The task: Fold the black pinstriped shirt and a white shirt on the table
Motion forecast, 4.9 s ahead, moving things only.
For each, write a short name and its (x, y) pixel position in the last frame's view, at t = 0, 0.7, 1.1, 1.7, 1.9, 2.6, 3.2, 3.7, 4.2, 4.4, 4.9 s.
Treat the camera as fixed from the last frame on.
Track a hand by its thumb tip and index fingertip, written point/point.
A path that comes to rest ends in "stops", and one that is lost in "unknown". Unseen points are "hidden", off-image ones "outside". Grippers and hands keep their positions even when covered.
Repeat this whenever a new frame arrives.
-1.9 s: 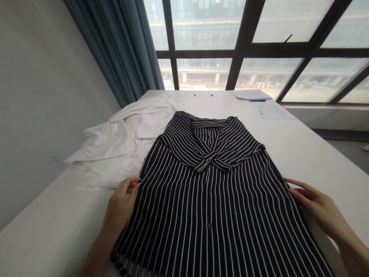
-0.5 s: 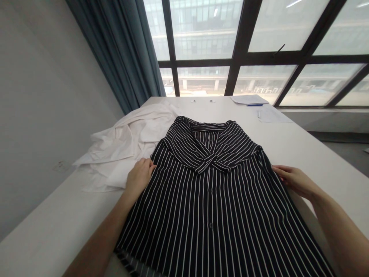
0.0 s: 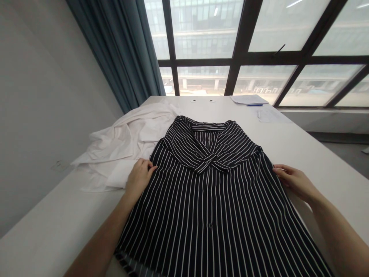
left hand: (156, 166)/(153, 167) (151, 163)/(147, 167) (153, 164)/(150, 165) (151, 160)/(150, 159) (156, 154)/(153, 156) (159, 152)/(154, 154) (159, 152)/(155, 153) (155, 150)/(151, 153) (156, 151)/(152, 151) (160, 153)/(157, 146) (156, 151)/(158, 147)

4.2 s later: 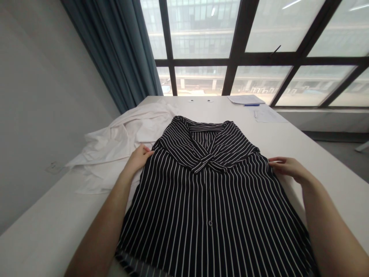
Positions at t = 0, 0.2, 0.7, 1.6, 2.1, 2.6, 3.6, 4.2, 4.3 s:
left hand: (153, 152)/(149, 152) (157, 154)/(155, 146) (153, 151)/(155, 148) (147, 175)/(144, 159) (142, 191)/(135, 173) (137, 203)/(137, 189) (206, 182)/(213, 173) (217, 194)/(219, 178) unknown

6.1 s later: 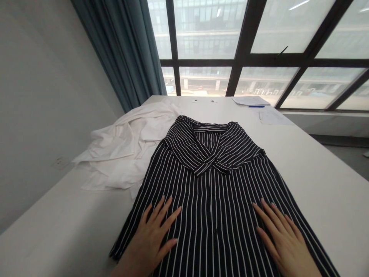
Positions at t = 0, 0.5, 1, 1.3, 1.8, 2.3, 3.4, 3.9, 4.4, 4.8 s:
black pinstriped shirt: (214, 200) (214, 200) (214, 200) (214, 200) (212, 196) (209, 191) (214, 201) (214, 207) (214, 193) (211, 185)
left hand: (175, 235)/(181, 211) (154, 188)/(155, 173) (158, 182)/(160, 171) (159, 163)/(164, 158) (180, 126)/(180, 120) (185, 123)/(181, 118) (136, 209)/(150, 210) (156, 154)/(160, 146) (158, 131)/(161, 130) (170, 156)/(175, 149)
right hand: (258, 232)/(255, 207) (287, 195)/(282, 185) (281, 188)/(281, 179) (274, 187)/(275, 174) (249, 134)/(252, 131) (239, 124)/(240, 125) (306, 232)/(305, 234) (280, 170)/(279, 164) unknown

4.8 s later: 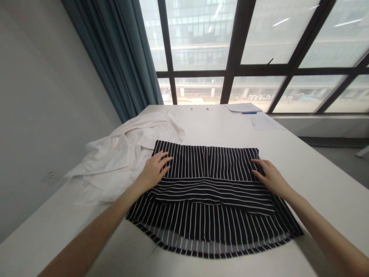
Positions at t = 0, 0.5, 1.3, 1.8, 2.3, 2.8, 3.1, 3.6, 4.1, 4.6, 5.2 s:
left hand: (166, 166)/(171, 159) (150, 191)/(151, 179) (145, 200)/(148, 192) (152, 202)/(154, 194) (152, 208)/(156, 195) (167, 212)/(168, 207) (174, 215)/(177, 214) (174, 218)/(173, 221) (177, 224)/(184, 202) (147, 193)/(144, 189) (146, 192)/(146, 186)
right hand: (255, 170)/(253, 161) (265, 194)/(264, 181) (288, 204)/(281, 204) (276, 193)/(275, 186) unknown

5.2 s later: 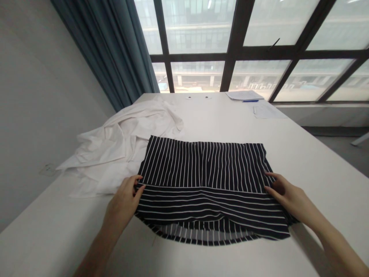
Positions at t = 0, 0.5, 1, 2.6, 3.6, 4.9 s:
black pinstriped shirt: (208, 189) (209, 189) hidden (210, 187) (215, 193) (215, 193)
left hand: (144, 183)/(144, 177) (178, 213)/(192, 204) (185, 225)/(200, 214) (190, 160)/(191, 150) unknown
right hand: (266, 184)/(266, 175) (271, 195)/(267, 174) unknown

